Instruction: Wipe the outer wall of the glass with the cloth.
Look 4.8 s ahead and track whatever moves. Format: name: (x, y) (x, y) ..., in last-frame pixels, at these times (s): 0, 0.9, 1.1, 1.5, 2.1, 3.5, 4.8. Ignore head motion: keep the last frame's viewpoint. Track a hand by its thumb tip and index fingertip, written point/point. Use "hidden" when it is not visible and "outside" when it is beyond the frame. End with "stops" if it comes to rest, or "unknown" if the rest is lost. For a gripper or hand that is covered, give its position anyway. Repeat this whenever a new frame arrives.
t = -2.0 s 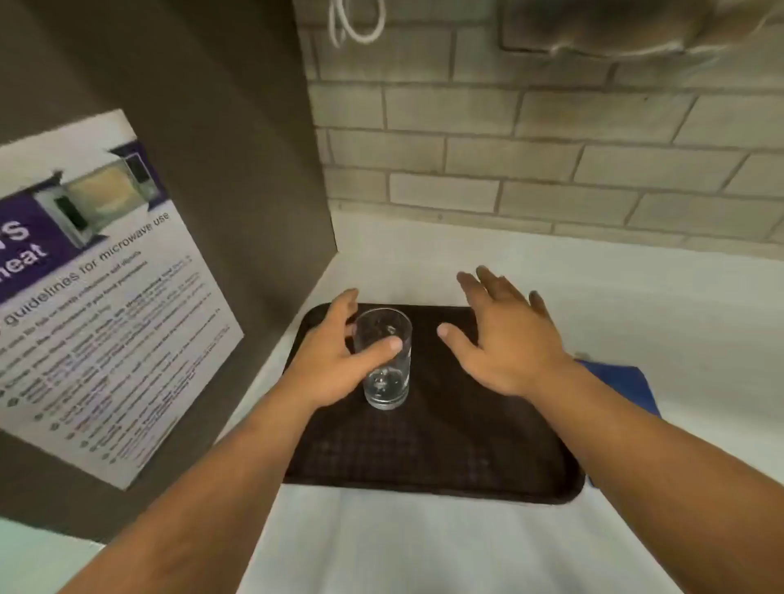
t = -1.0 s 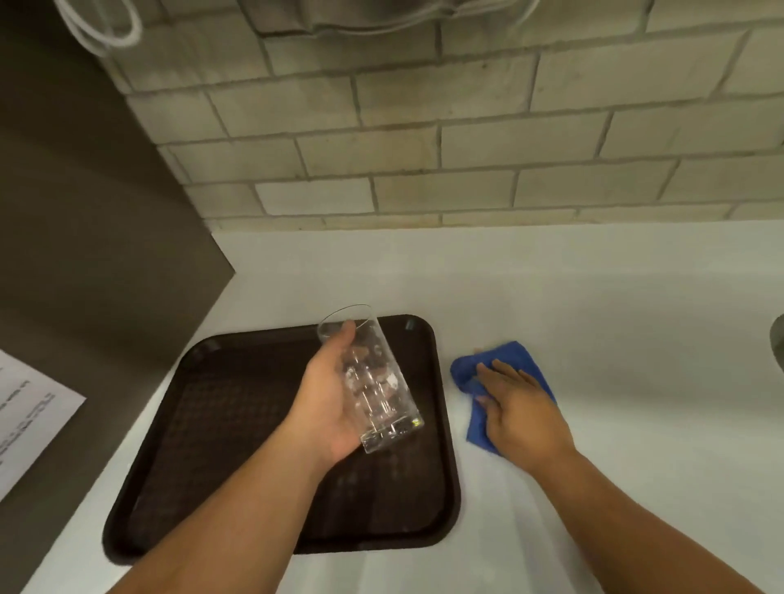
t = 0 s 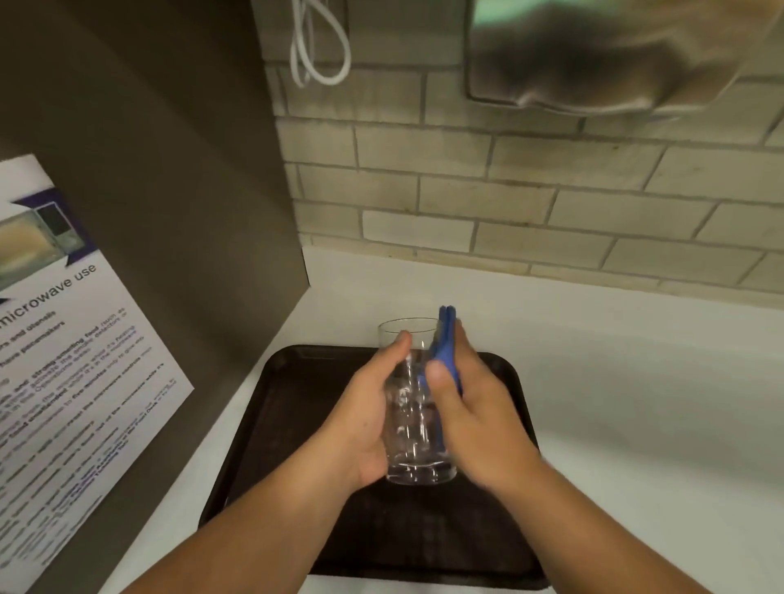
clear drinking glass: (415, 402) (415, 383) (412, 380) (406, 373) (403, 369) (405, 365) (392, 366)
blue cloth: (443, 361) (447, 353) (439, 367) (422, 345) (421, 339) (414, 326) (410, 357)
left hand: (413, 335)/(448, 367) (408, 319)/(443, 350) (405, 318)/(441, 354) (377, 314)/(426, 337) (393, 313)/(427, 341) (378, 312)/(417, 331) (375, 306)/(411, 330)
right hand: (424, 362)/(423, 319) (422, 327)/(418, 313) (434, 332)/(420, 319) (415, 341)/(421, 295) (419, 322)/(414, 296) (416, 317)/(406, 315) (413, 359)/(400, 347)

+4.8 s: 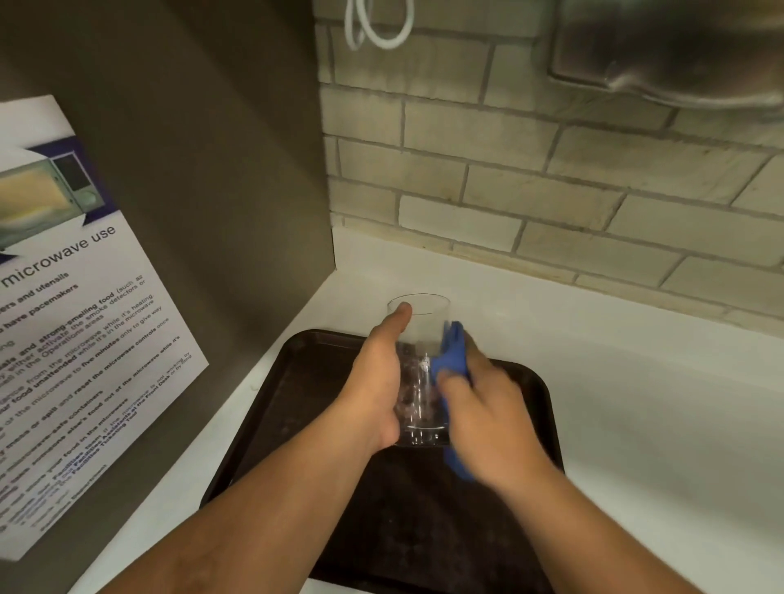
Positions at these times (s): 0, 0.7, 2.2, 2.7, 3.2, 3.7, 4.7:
clear drinking glass: (420, 371) (416, 377) (436, 367) (436, 363) (427, 355) (431, 361) (415, 364)
blue cloth: (451, 374) (442, 359) (466, 345) (466, 344) (460, 363) (457, 346) (438, 344)
left hand: (409, 303)/(446, 335) (427, 311)/(452, 348) (423, 301)/(461, 329) (428, 297)/(453, 318) (429, 293)/(451, 318) (403, 300)/(444, 325) (411, 302)/(442, 330)
right hand: (444, 367)/(431, 351) (431, 358)/(431, 329) (465, 307)/(448, 310) (461, 315)/(447, 315) (457, 326)/(441, 330) (455, 311)/(444, 330) (426, 347)/(437, 309)

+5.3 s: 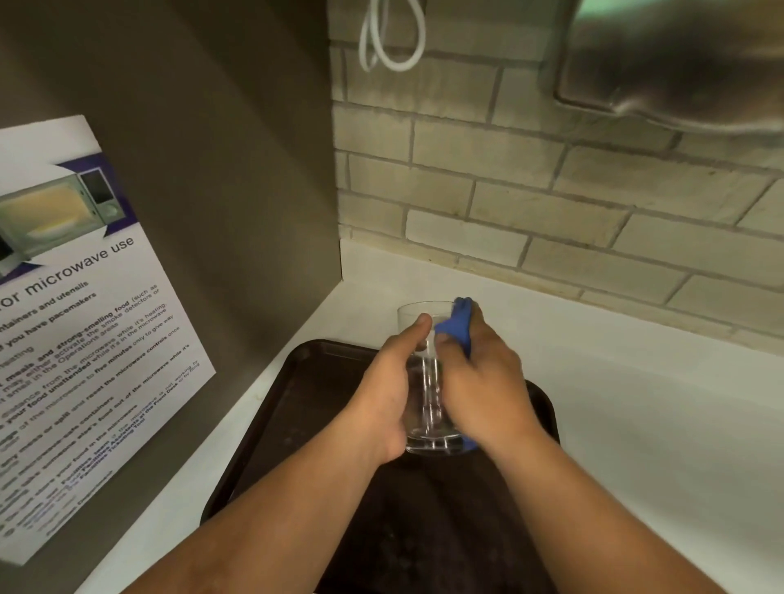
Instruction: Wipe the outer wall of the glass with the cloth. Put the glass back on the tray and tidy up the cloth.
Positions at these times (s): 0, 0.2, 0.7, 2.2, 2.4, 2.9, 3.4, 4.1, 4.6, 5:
clear drinking glass: (431, 377) (413, 359) (428, 372) (413, 358) (432, 373) (433, 378) (434, 385) (407, 338) (359, 382) (377, 422)
blue cloth: (456, 333) (448, 379) (460, 366) (446, 395) (456, 319) (460, 355) (460, 320) (453, 412) (454, 412) (469, 356)
left hand: (434, 316)/(459, 352) (419, 303)/(436, 338) (412, 304)/(441, 341) (418, 294)/(428, 325) (404, 301)/(456, 336) (406, 311)/(460, 344) (424, 321)/(455, 347) (440, 323)/(411, 299) (387, 391)/(361, 345) (412, 342)/(407, 310)
right hand: (445, 334)/(439, 325) (428, 381)/(421, 362) (455, 324)/(439, 341) (427, 380)/(420, 357) (445, 325)/(443, 309) (454, 315)/(441, 328) (451, 330)/(466, 295) (455, 351)/(423, 360) (448, 374)/(425, 381) (480, 319)/(458, 316)

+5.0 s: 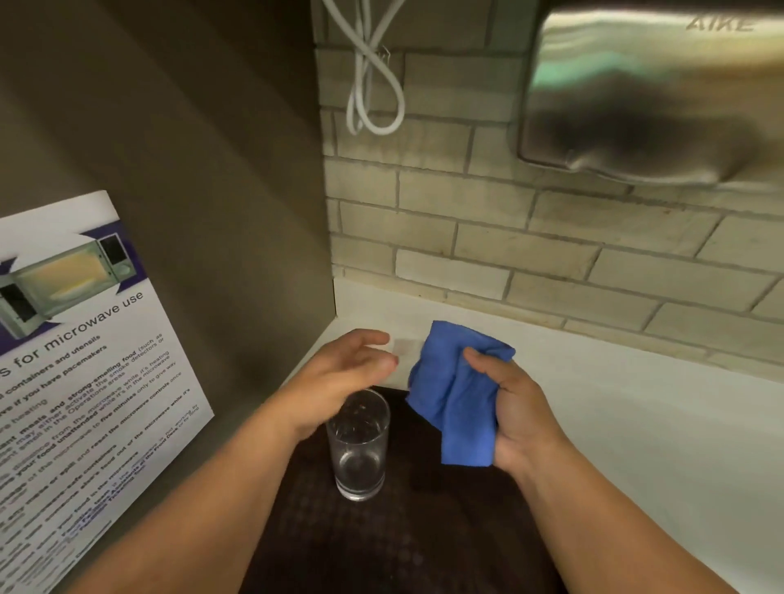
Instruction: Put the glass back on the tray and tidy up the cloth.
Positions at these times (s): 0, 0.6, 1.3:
blue cloth: (458, 389) (587, 424) (621, 560)
left hand: (403, 379)/(398, 348) (571, 386)/(590, 386) outside/(603, 518)
right hand: (466, 355)/(447, 351) (632, 402)/(635, 389) (645, 591)/(632, 566)

